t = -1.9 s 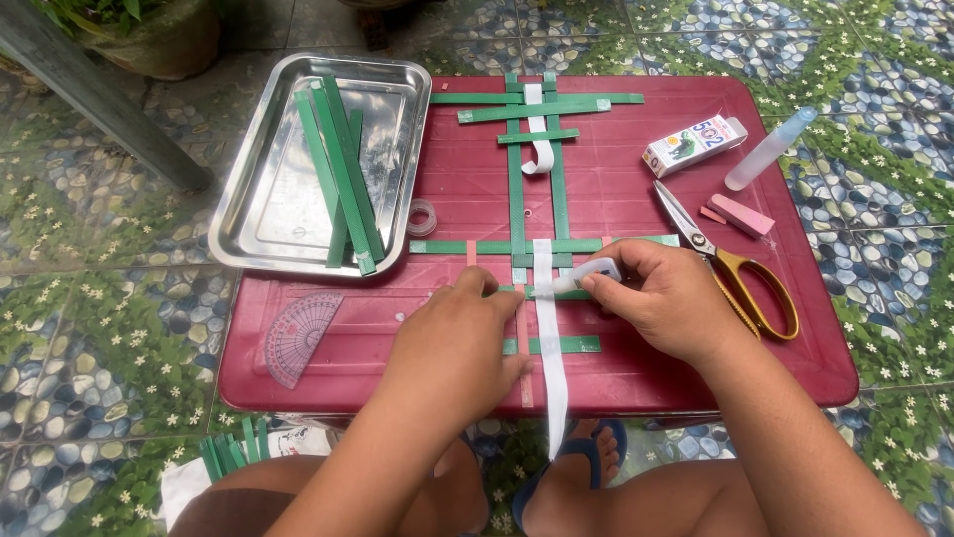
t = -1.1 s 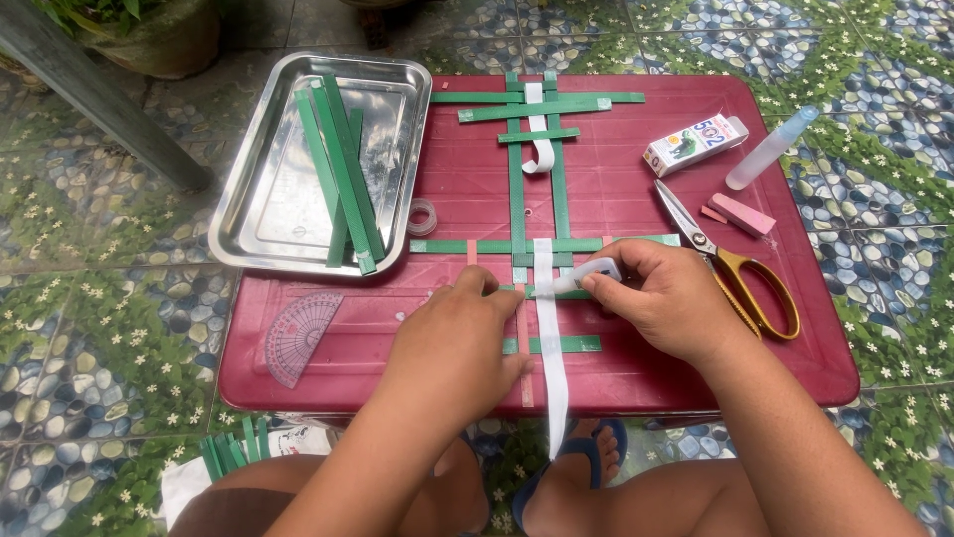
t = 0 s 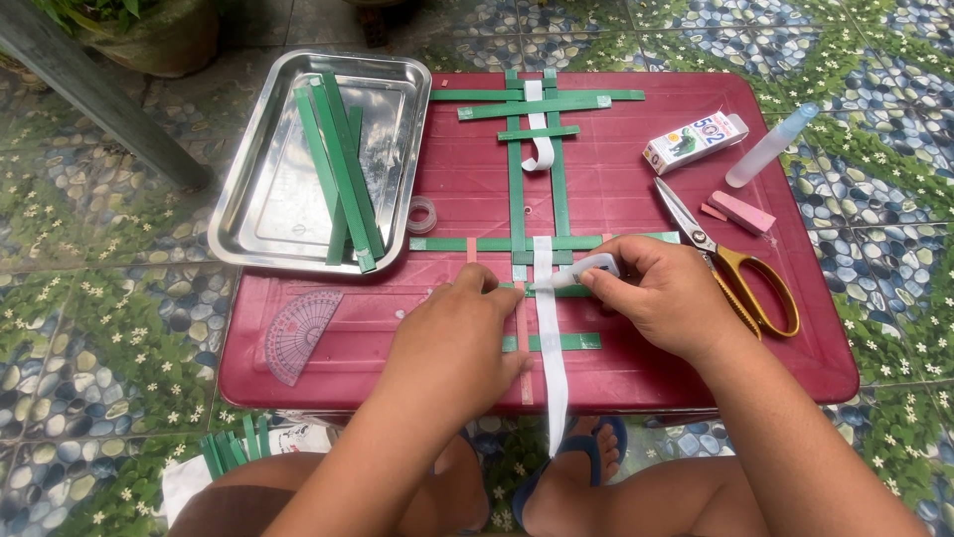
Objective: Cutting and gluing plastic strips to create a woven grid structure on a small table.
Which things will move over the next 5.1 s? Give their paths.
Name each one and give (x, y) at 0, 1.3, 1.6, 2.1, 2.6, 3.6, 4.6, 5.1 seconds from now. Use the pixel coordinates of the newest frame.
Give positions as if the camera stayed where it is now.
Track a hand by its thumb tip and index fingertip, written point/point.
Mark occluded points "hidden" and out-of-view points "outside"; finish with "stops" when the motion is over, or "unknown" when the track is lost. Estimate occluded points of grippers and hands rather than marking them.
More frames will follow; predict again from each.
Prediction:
small white super glue bottle: (589, 270) (591, 309) (590, 312) (589, 314) (589, 308) (637, 239) (581, 273) (581, 286)
pointed translucent glue cap: hidden hidden hidden hidden hidden hidden (506, 245) (532, 260)
left hand: (518, 364)/(511, 301) (516, 372)/(509, 304) (516, 373)/(508, 303) (516, 373)/(508, 303) (518, 372)/(510, 302) (519, 373)/(510, 302) (502, 257)/(496, 244) (532, 273)/(530, 266)
right hand: (590, 278)/(582, 264) (590, 314)/(581, 307) (590, 321)/(578, 312) (589, 322)/(581, 314) (590, 317)/(580, 308) (639, 259)/(613, 248) (593, 284)/(567, 288) (581, 296)/(566, 311)

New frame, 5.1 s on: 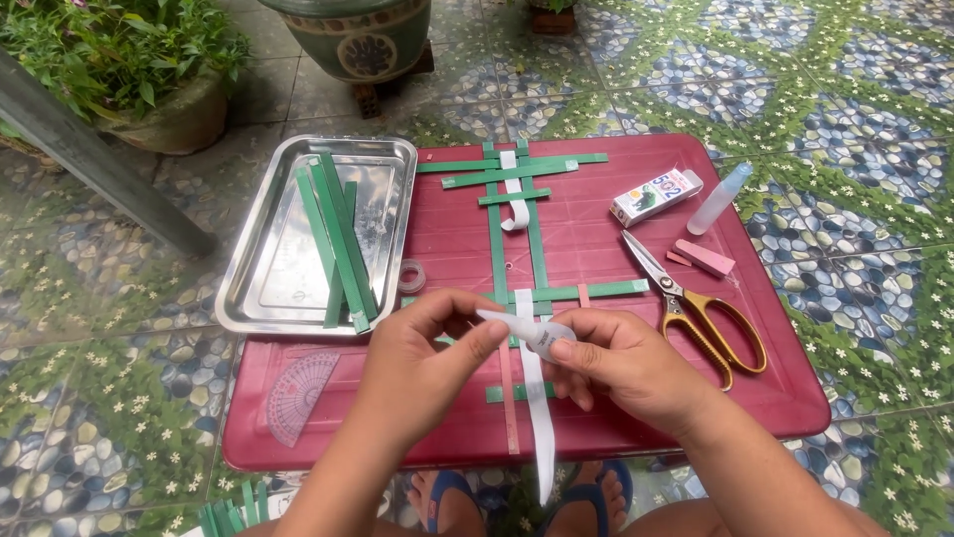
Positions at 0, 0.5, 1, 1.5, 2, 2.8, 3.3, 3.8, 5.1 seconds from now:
small white super glue bottle: (549, 337) (550, 341) (537, 343) (612, 244) (612, 250) (613, 251) (613, 251) (596, 221) hidden
pointed translucent glue cap: (498, 319) (501, 332) (503, 321) (619, 219) (624, 228) (587, 181) stops
left hand: (504, 328)/(503, 321) (508, 336)/(501, 341) (519, 339)/(520, 324) (509, 395)/(496, 315) (520, 427)/(497, 325) (512, 418)/(493, 345) (507, 415)/(491, 341) (517, 420)/(493, 330) (508, 432)/(486, 338)
right hand: (552, 346)/(541, 360) (549, 353)/(536, 354) (534, 357)/(522, 348) (607, 255)/(619, 259) (604, 261)/(613, 263) (546, 364)/(542, 356) (517, 427)/(538, 422) (612, 243)/(616, 218) (583, 201)/(583, 210)

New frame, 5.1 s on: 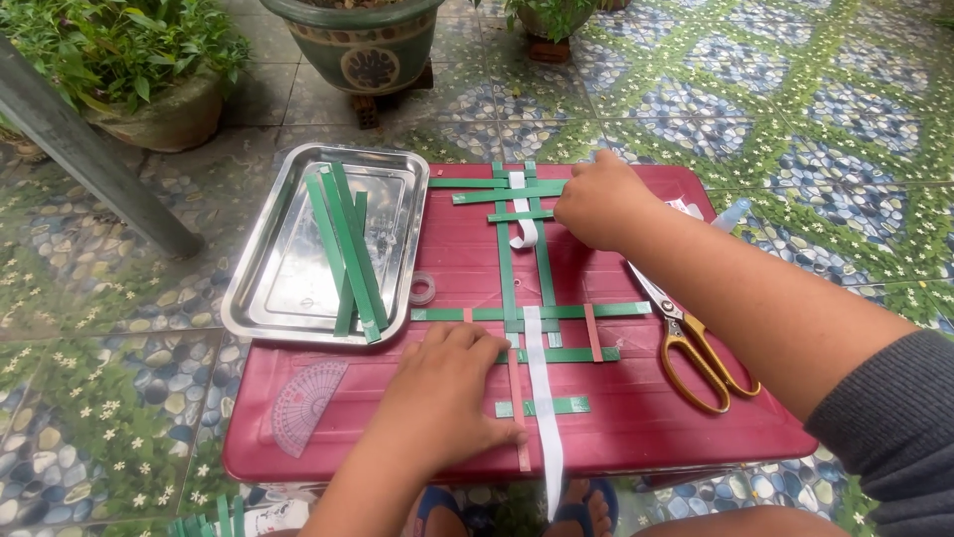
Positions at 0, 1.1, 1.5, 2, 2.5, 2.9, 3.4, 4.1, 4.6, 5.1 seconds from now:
long pink plastic strip: (517, 404) (521, 399) (521, 402) (524, 401) (527, 398) (528, 390) (529, 390) (529, 390) (530, 389) (530, 403)
left hand: (526, 441)/(503, 348) (505, 394)/(504, 342) (509, 389)/(504, 342) (510, 389)/(514, 346) (516, 390)/(520, 343) (517, 392)/(520, 342) (514, 391)/(519, 346) stops
right hand: (595, 221)/(594, 229) (534, 465)/(531, 436) (526, 459)/(527, 437) (526, 459)/(532, 441) (530, 457)/(536, 438) (533, 456)/(528, 426) (532, 459)/(529, 426) (533, 459)/(528, 426) (533, 456)/(527, 423) (534, 458)/(536, 438)

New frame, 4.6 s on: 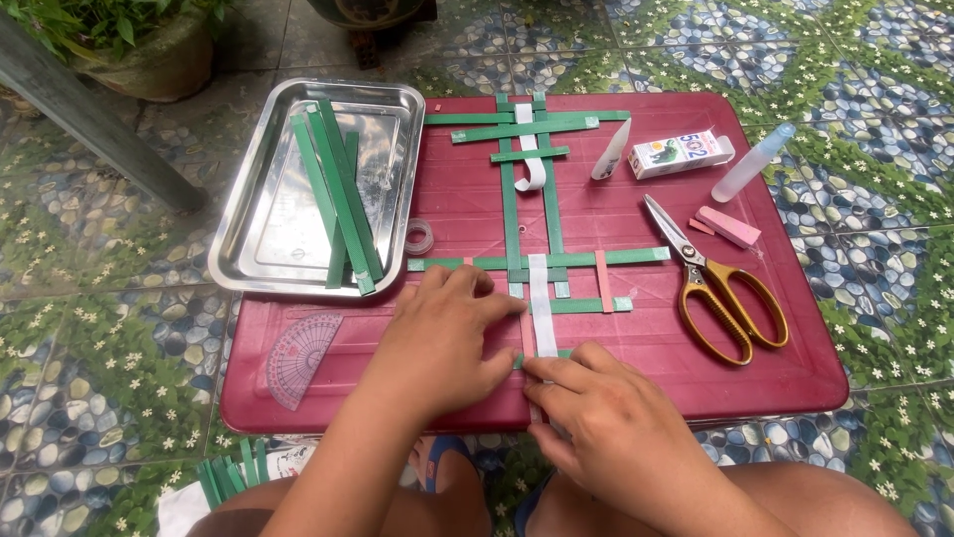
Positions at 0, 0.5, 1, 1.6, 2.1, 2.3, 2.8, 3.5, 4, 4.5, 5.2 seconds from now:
long pink plastic strip: (529, 346) (529, 360) (528, 349) (529, 354) stops
left hand: (516, 349)/(521, 306) (510, 346)/(520, 307) (525, 362)/(514, 310) (531, 361)/(512, 312) (531, 371)/(516, 306) (530, 370)/(516, 304) (529, 370)/(513, 310) (531, 369)/(514, 310) (525, 359)/(514, 292) (518, 361)/(522, 310) (518, 369)/(513, 329)
right hand: (531, 415)/(525, 381) (533, 417)/(535, 397) (536, 417)/(533, 393) (576, 387)/(545, 351) (592, 375)/(578, 349) (570, 375)/(574, 355) (567, 374)/(570, 354) (574, 365)/(546, 331) (551, 374)/(532, 333) (553, 374)/(534, 331) (553, 371)/(539, 340)

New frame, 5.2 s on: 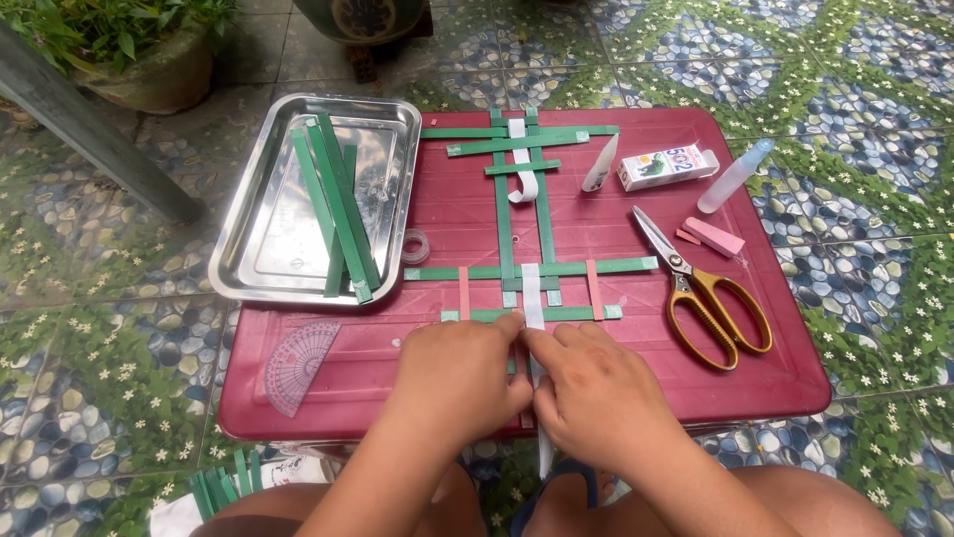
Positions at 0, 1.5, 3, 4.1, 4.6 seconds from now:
right hand: (546, 378)/(533, 348) (562, 380)/(548, 360) (572, 373)/(549, 343) (582, 376)/(578, 365) (583, 374)/(575, 363)

